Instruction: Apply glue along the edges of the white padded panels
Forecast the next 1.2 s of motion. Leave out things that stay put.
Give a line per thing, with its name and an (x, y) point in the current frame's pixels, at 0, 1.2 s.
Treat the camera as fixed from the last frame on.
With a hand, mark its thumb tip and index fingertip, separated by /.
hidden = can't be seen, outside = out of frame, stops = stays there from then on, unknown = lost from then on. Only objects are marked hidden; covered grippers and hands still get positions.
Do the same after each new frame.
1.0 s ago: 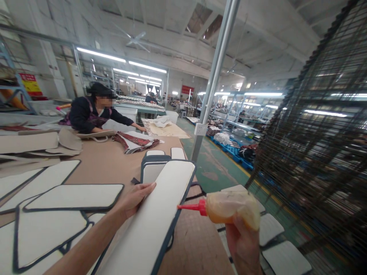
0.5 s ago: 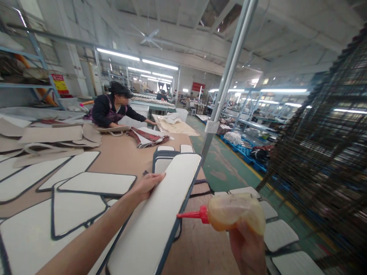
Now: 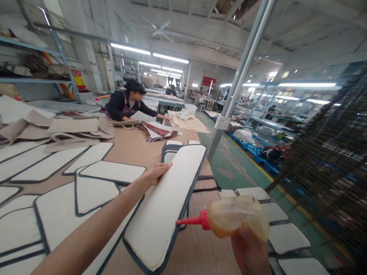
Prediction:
glue squeeze bottle with red nozzle: (235, 216) (227, 177)
white padded panel with dark border: (166, 200) (176, 192)
right hand: (242, 219)/(244, 201) (232, 179)/(241, 172)

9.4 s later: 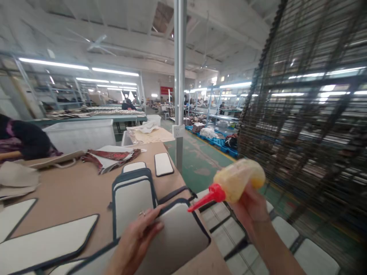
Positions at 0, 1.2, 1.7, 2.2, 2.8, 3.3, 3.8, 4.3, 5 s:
glue squeeze bottle with red nozzle: (236, 181) (261, 220) (264, 221) (256, 215) (255, 224) (256, 234) (257, 228) (255, 214) (239, 208)
white padded panel with dark border: (163, 248) outside outside outside outside outside outside (137, 250) (144, 244)
left hand: (160, 223)/(164, 209) outside unknown
right hand: (246, 177)/(236, 164) (279, 224)/(246, 180) (278, 228)/(258, 182) (267, 222)/(250, 187) (263, 231)/(253, 192) (266, 237)/(245, 199) (272, 240)/(256, 198) (263, 217)/(269, 197) (246, 210)/(250, 191)

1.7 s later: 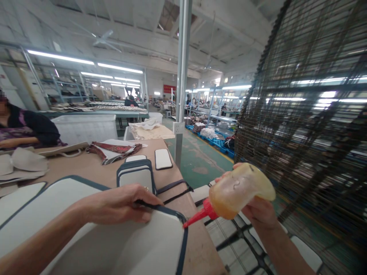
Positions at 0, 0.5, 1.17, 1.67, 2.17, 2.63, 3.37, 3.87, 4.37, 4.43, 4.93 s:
glue squeeze bottle with red nozzle: (237, 192) (234, 190) (233, 198) (233, 205) (234, 200) (234, 191) (223, 187) (217, 191) (216, 197) (216, 197) (218, 203)
white padded panel with dark border: (123, 249) (120, 244) (117, 243) (115, 238) (120, 229) (139, 216) (145, 214) (143, 216) (142, 215) (143, 214) (143, 212)
right hand: (245, 194)/(238, 166) (240, 193)/(232, 171) (238, 202)/(235, 176) (239, 205)/(229, 181) (242, 206)/(237, 180) (239, 192)/(247, 179) (227, 187)/(233, 175) (222, 192)/(227, 177) (220, 199)/(224, 182) (221, 199)/(225, 181) (225, 205)/(229, 182)

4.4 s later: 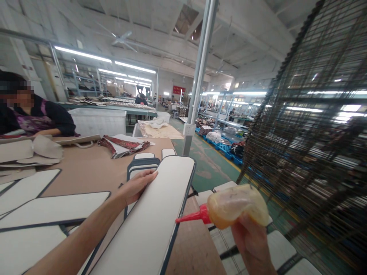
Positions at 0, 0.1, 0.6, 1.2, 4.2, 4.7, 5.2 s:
glue squeeze bottle with red nozzle: (234, 207) (234, 208) (238, 215) (240, 219) (201, 210) (234, 218) (253, 186)
white padded panel with dark border: (154, 215) (154, 215) (154, 212) (156, 204) (167, 196) (163, 196) hidden
left hand: (162, 174)/(160, 176) (163, 173)/(160, 175) (165, 164)/(161, 167) (162, 157)/(162, 158) (163, 183)/(160, 171) (172, 176)/(175, 176) unknown
right hand: (241, 210)/(243, 192) (241, 211)/(243, 191) (247, 219)/(249, 193) (248, 221)/(241, 199) (211, 211)/(205, 205) (244, 216)/(234, 206) (262, 187)/(257, 173)

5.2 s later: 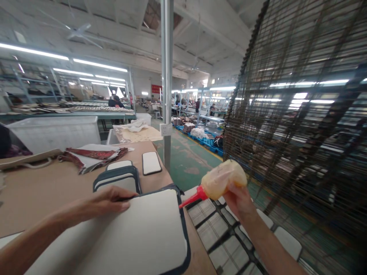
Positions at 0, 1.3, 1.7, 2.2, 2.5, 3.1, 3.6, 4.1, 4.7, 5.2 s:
glue squeeze bottle with red nozzle: (222, 180) (230, 196) (232, 196) (230, 198) (228, 198) (220, 200) (215, 202) (209, 204) (208, 209) (208, 211)
white padded panel with dark border: hidden (108, 249) (113, 240) (128, 232) (137, 228) (138, 228) (136, 226) (134, 225) (137, 218) (141, 211)
right hand: (229, 181)/(226, 166) (232, 198)/(224, 175) (237, 198)/(231, 175) (236, 199)/(242, 186) (233, 200)/(238, 186) (226, 202)/(230, 189) (219, 203)/(226, 189) (214, 205)/(218, 192) (211, 209)/(213, 193) (211, 212)/(213, 198)

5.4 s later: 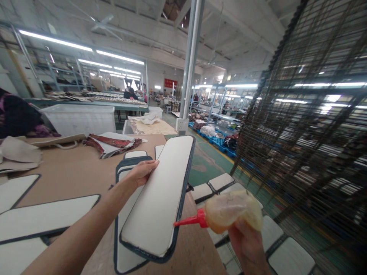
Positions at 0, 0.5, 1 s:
white padded panel with dark border: (162, 193) (163, 184) (169, 174)
left hand: (164, 164)/(164, 165) (160, 160)/(162, 159) (157, 156)/(160, 154)
right hand: (237, 214)/(237, 199) (239, 218)/(241, 201) (245, 215)/(246, 203)

